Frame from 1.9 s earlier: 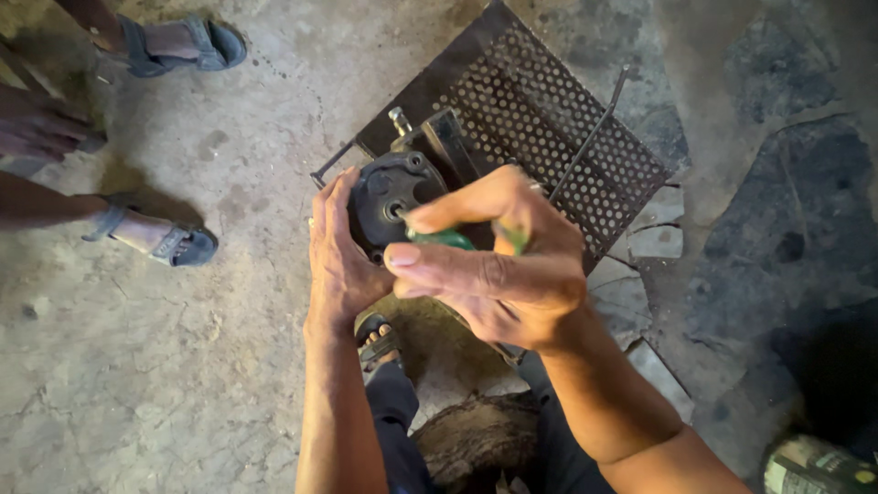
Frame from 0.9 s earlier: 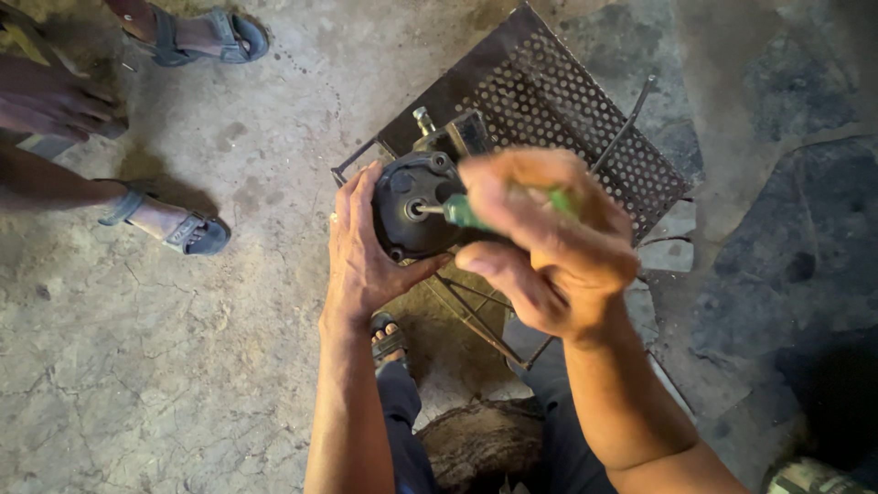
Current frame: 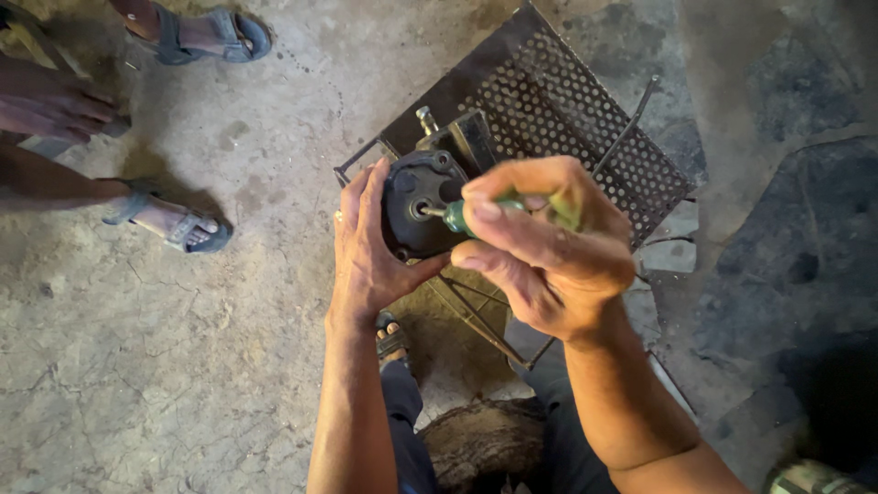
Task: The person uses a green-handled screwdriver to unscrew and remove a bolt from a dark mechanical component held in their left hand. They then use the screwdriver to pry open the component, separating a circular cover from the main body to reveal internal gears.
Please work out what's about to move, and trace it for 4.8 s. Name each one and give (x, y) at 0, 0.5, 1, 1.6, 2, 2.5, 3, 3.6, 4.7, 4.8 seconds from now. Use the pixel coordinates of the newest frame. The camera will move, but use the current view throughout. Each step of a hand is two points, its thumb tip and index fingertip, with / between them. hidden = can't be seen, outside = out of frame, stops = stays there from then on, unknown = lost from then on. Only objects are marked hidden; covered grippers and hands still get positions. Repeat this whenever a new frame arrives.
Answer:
green-handled screwdriver: (464, 215) (461, 217) (457, 216) (455, 211) (458, 218) (452, 219) (454, 217) (572, 219) (503, 218) (483, 228)
dark round metal cover: (423, 206) (421, 206) (420, 204) (420, 206) (422, 206) (422, 204) (423, 205) (419, 201) (355, 205) (355, 205)
left hand: (451, 254)/(380, 159) (454, 252)/(385, 155) (460, 242)/(376, 152) (456, 247)/(381, 151) (459, 247)/(383, 150) (457, 249)/(384, 152) (463, 247)/(384, 151) (450, 246)/(365, 152) (286, 241)/(369, 167) (286, 244)/(369, 165)
right hand: (460, 251)/(472, 219) (456, 250)/(470, 223) (442, 252)/(456, 216) (458, 252)/(462, 209) (468, 247)/(467, 216) (448, 271)/(460, 238) (460, 244)/(463, 201) (639, 225)/(669, 174) (556, 215)/(626, 191) (520, 234)/(590, 213)

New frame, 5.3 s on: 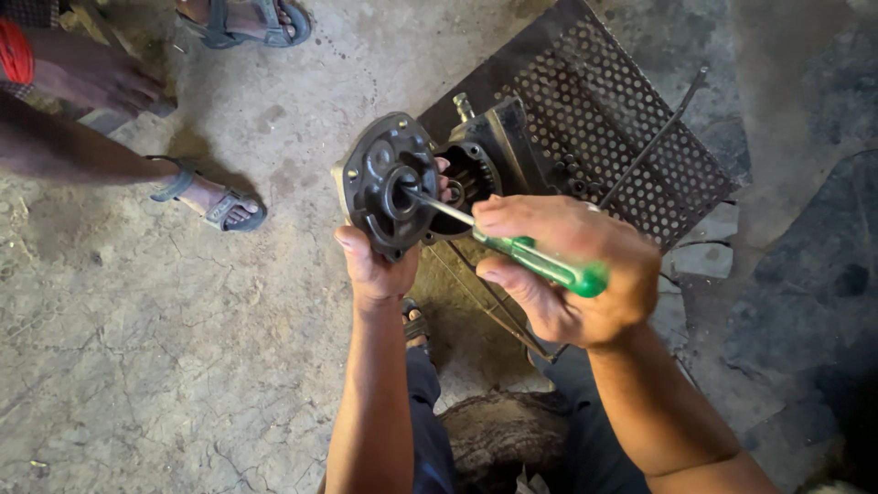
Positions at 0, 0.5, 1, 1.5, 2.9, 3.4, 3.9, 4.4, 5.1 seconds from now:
green-handled screwdriver: (497, 236) (491, 267) (529, 244) (525, 190) (469, 285) (482, 275) (506, 258) (499, 264) (530, 235)
dark round metal cover: (392, 185) (391, 186) (402, 196) (406, 208) (382, 188) (393, 189) (381, 185) (397, 184) (410, 192)
left hand: (335, 238)/(402, 150) (349, 235)/(401, 150) (379, 250)/(411, 157) (378, 264)/(418, 164) (337, 233)/(389, 146) (365, 237)/(393, 144) (332, 229)/(385, 146) (342, 226)/(401, 147) (375, 236)/(412, 154)
right hand: (492, 266)/(548, 217) (460, 268)/(461, 260) (491, 232)/(494, 223) (536, 149)/(520, 170) (421, 241)/(431, 236) (430, 231)/(445, 225) (450, 217)/(461, 208) (440, 220)/(451, 212) (454, 205)/(481, 215)

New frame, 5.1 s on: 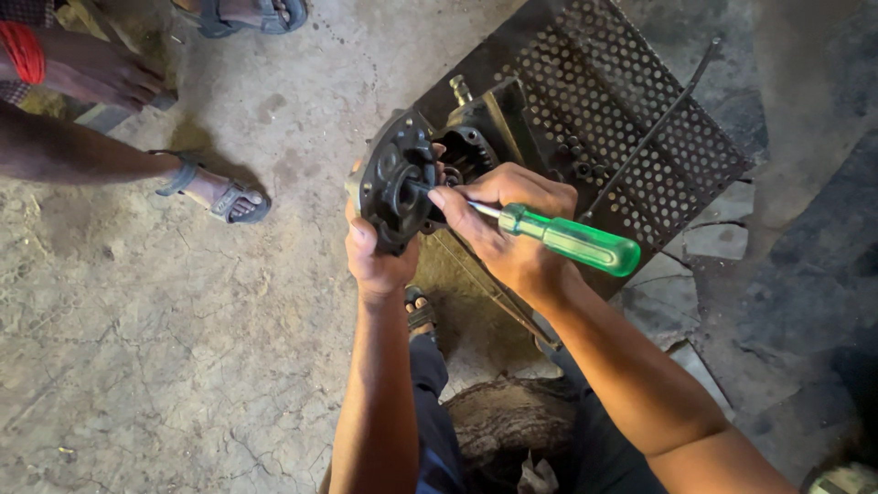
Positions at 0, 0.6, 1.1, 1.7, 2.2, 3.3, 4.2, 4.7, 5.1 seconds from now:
green-handled screwdriver: (516, 220) (513, 198) (516, 238) (507, 196) (498, 209) (531, 187) (584, 163) (670, 118) (635, 122)
dark round metal cover: (394, 181) (382, 192) (401, 196) (379, 194) (371, 186) (365, 186) (358, 184) stops
left hand: (357, 228)/(395, 142) (346, 241)/(386, 152) (371, 244)/(406, 152) (338, 249)/(382, 159) (316, 232)/(387, 141) (313, 234)/(363, 141) (296, 226)/(364, 138) (286, 227)/(351, 135) (288, 226)/(353, 136)
right hand: (436, 192)/(464, 202) (437, 186)/(454, 215) (435, 227)/(440, 205) (449, 170)/(433, 187) (433, 203)/(432, 194) (451, 192)/(452, 197) (533, 130)/(540, 127) (580, 122)/(582, 122) (553, 141)/(558, 140)

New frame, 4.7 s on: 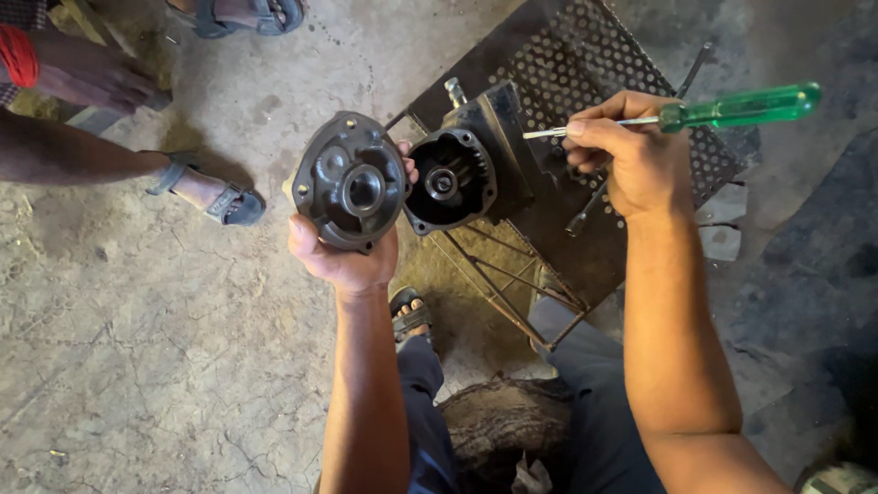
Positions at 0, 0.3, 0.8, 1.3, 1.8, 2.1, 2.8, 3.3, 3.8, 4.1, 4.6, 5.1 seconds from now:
green-handled screwdriver: (669, 118) (635, 122) (676, 120) (677, 121) (657, 136) (653, 136) (639, 158) (552, 152) (523, 162) (515, 156) (511, 175) (504, 155)
dark round metal cover: (351, 182) (353, 181) (355, 180) (362, 182) (383, 177) (457, 180) stops
left hand: (287, 223)/(352, 132) (289, 222)/(354, 134) (290, 219)/(360, 137) (282, 213)/(369, 135) (417, 241)/(365, 133) (486, 225)/(425, 131) (490, 224)/(420, 121) (493, 234)/(424, 126) (485, 237)/(429, 130) stops
right hand: (580, 121)/(582, 122) (554, 140)/(559, 139) (586, 131)/(591, 127) (588, 116)/(593, 113) (573, 115)/(578, 109) (569, 115)/(574, 107) (543, 146)/(552, 136) (486, 178)/(500, 153) (472, 180)/(481, 125) (463, 184)/(464, 169) (462, 186)/(457, 95) (461, 179)/(442, 170)

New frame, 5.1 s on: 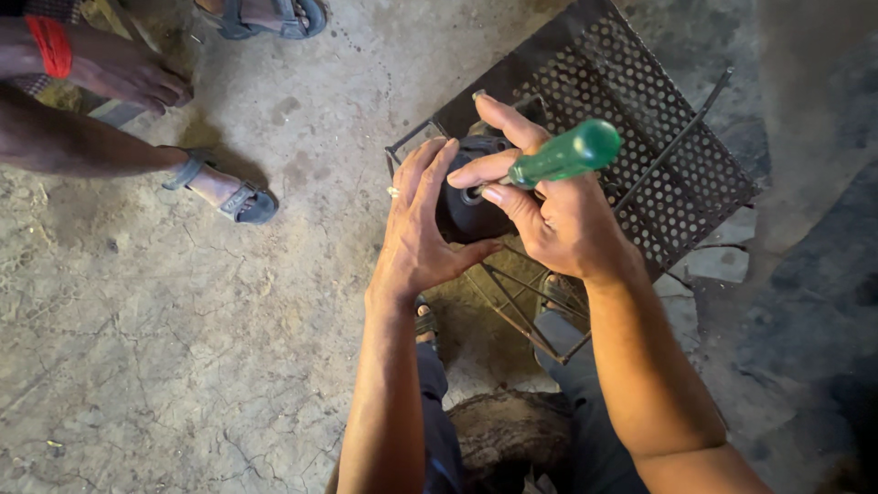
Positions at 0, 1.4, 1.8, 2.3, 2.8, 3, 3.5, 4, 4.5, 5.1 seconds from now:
green-handled screwdriver: (528, 170) (518, 185) (523, 187) (518, 185) (526, 196) (522, 197) (501, 200) stops
left hand: (493, 250)/(450, 144) (488, 252)/(440, 145) (489, 253)/(441, 146) (488, 254)/(441, 146) (485, 255)/(442, 148) (486, 255)/(441, 148) (488, 256)/(441, 147) (487, 258)/(440, 148) (485, 261)/(439, 149) (475, 258)/(430, 154)
right hand: (484, 191)/(468, 180) (518, 196)/(554, 133) (511, 206)/(585, 148) (526, 214)/(570, 162) (529, 215)/(583, 154) (528, 215)/(571, 153) (497, 231)/(535, 182) (514, 236)/(551, 191) (539, 240)/(560, 200) (536, 252)/(558, 213)

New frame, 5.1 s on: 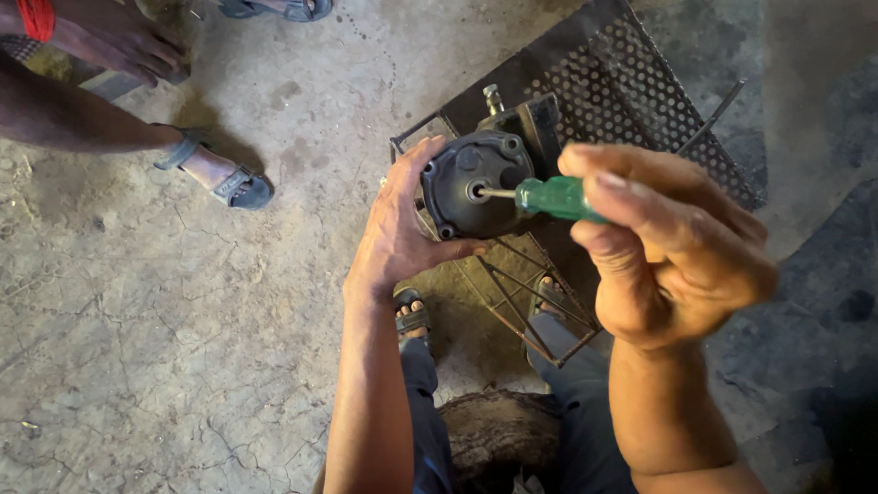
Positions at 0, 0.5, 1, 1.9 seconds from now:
right hand: (561, 248)/(589, 209) (573, 247)/(599, 205) (566, 255)/(595, 219) (585, 253)/(605, 218)

